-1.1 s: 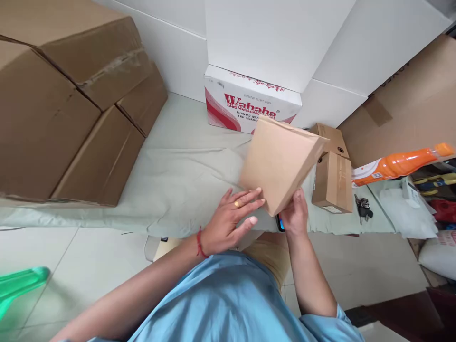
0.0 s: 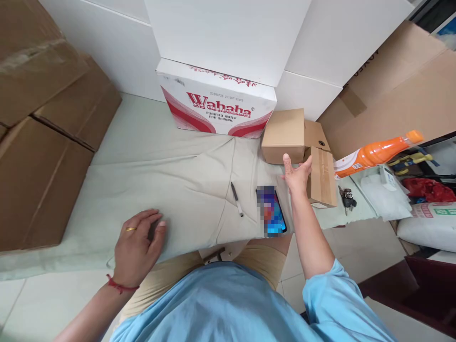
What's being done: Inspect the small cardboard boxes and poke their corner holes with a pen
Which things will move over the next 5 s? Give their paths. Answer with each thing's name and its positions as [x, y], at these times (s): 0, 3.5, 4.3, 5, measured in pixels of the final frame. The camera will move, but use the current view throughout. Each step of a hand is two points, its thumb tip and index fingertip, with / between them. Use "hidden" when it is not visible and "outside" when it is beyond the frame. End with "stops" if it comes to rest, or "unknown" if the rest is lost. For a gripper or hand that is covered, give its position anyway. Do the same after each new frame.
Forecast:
small taped cardboard box with corner hole: hidden outside [168, 241] [173, 227]
left hand: [164, 222]/[164, 216] outside [118, 259]/[131, 242] [117, 251]/[139, 224]
right hand: [285, 155]/[312, 156] [108, 229]/[123, 197] [225, 216]/[234, 194] [238, 208]/[239, 200]

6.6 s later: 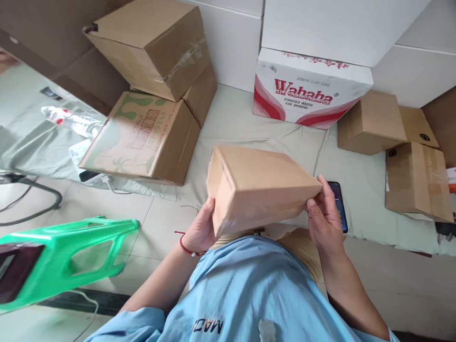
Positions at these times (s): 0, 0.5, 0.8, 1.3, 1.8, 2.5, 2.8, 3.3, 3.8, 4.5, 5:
small taped cardboard box with corner hole: [260, 190] [258, 181] [244, 182] [249, 169] [266, 159] [237, 178] [259, 184] [250, 213] [250, 195] [255, 193] [254, 158]
black and white pen: [298, 185] [298, 185] [298, 185] [298, 185] [298, 185] [298, 185] [298, 185] [298, 185] [298, 185] [297, 186] [334, 203]
right hand: [308, 200]/[317, 177] [302, 203]/[313, 179] [286, 207]/[291, 183] [283, 207]/[290, 180] [302, 184]/[301, 188] [263, 235]/[266, 208] [283, 232]/[291, 204] [311, 212]/[283, 202] [302, 220]/[294, 207] [293, 194]/[293, 181] [333, 199]/[327, 203]

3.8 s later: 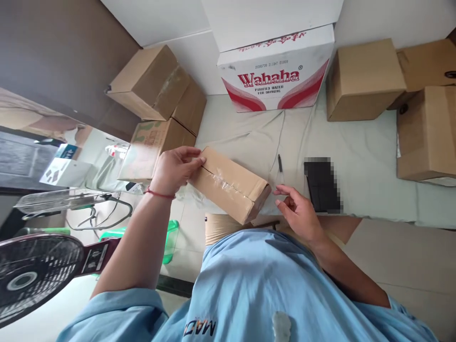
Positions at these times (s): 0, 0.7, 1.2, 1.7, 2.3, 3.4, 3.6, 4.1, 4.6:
small taped cardboard box with corner hole: [229, 184] [220, 180] [216, 150] [235, 148] [233, 154] [235, 151] stops
black and white pen: [280, 168] [282, 170] [296, 178] [261, 190] [284, 158] [273, 159] [270, 157] [275, 164] [281, 170]
left hand: [206, 158]/[197, 154] [243, 207]/[243, 196] [219, 184]/[199, 162] [229, 189]/[216, 162] [243, 187]/[232, 172] [237, 185]/[248, 167] stops
right hand: [276, 200]/[272, 190] [280, 179]/[281, 166] [293, 174]/[298, 180] [243, 184]/[251, 180] [257, 162]/[265, 157] [244, 139]/[249, 137] [241, 136]/[247, 136] [246, 144]/[248, 144] [252, 149]/[251, 150]

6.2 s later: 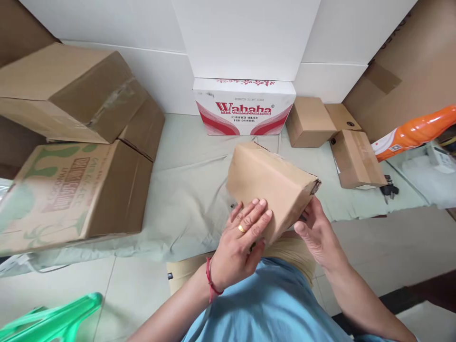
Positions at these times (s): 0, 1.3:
small taped cardboard box with corner hole: [271, 188] [361, 109]
left hand: [258, 236]/[271, 211] [200, 223]/[203, 213]
right hand: [292, 222]/[294, 194] [372, 97]/[368, 100]

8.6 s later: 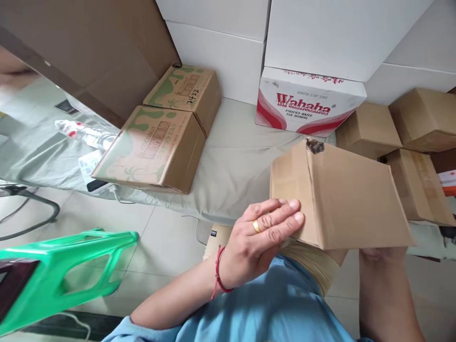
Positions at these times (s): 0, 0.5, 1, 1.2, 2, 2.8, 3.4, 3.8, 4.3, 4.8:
longer taped cardboard box with corner hole: [336, 195] [349, 218] [309, 204] [289, 205] [284, 209] [304, 208] [283, 209] stops
black and white pen: hidden hidden [377, 217] [372, 227] [369, 236] [379, 229] [346, 213] [416, 220] [283, 170] [280, 178]
left hand: [279, 233]/[302, 214] [275, 254]/[295, 237] [256, 232]/[246, 205] [245, 221]/[236, 200] [235, 229]/[228, 213] [253, 218]/[240, 193] [243, 206]/[244, 202] [248, 237]/[249, 220] [261, 217]/[271, 210] [259, 223]/[265, 203]
right hand: [396, 208]/[365, 196] [422, 220]/[381, 196] [340, 239]/[364, 220] [322, 245]/[346, 228] [344, 231]/[355, 224] [358, 222]/[362, 223] [314, 217]/[326, 213] [390, 203]/[396, 222] [256, 173]/[262, 172] [262, 179]/[263, 183]

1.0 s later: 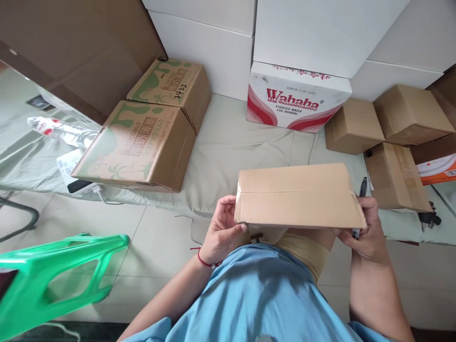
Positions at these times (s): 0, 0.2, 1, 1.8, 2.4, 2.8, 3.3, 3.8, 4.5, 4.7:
longer taped cardboard box with corner hole: [298, 197] [279, 198] [275, 203] [293, 200] [274, 203] [276, 202] [276, 202] [274, 200] stops
black and white pen: [360, 206] [354, 215] [353, 224] [362, 217] [334, 205] [392, 205] [272, 164] [270, 172] [272, 172] [276, 168]
left hand: [247, 225]/[237, 200] [236, 216]/[227, 195] [227, 224]/[220, 209] [244, 212]/[230, 187] [234, 202]/[236, 198] [240, 231]/[240, 214] [252, 211]/[262, 204] [251, 217]/[256, 197] stops
right hand: [328, 228]/[349, 210] [311, 235]/[331, 216] [330, 220]/[341, 214] [344, 212]/[348, 213] [304, 210]/[315, 206] [369, 191]/[376, 209] [246, 167]/[252, 167] [253, 174]/[253, 177] [256, 171]/[256, 178] [260, 167]/[259, 174]

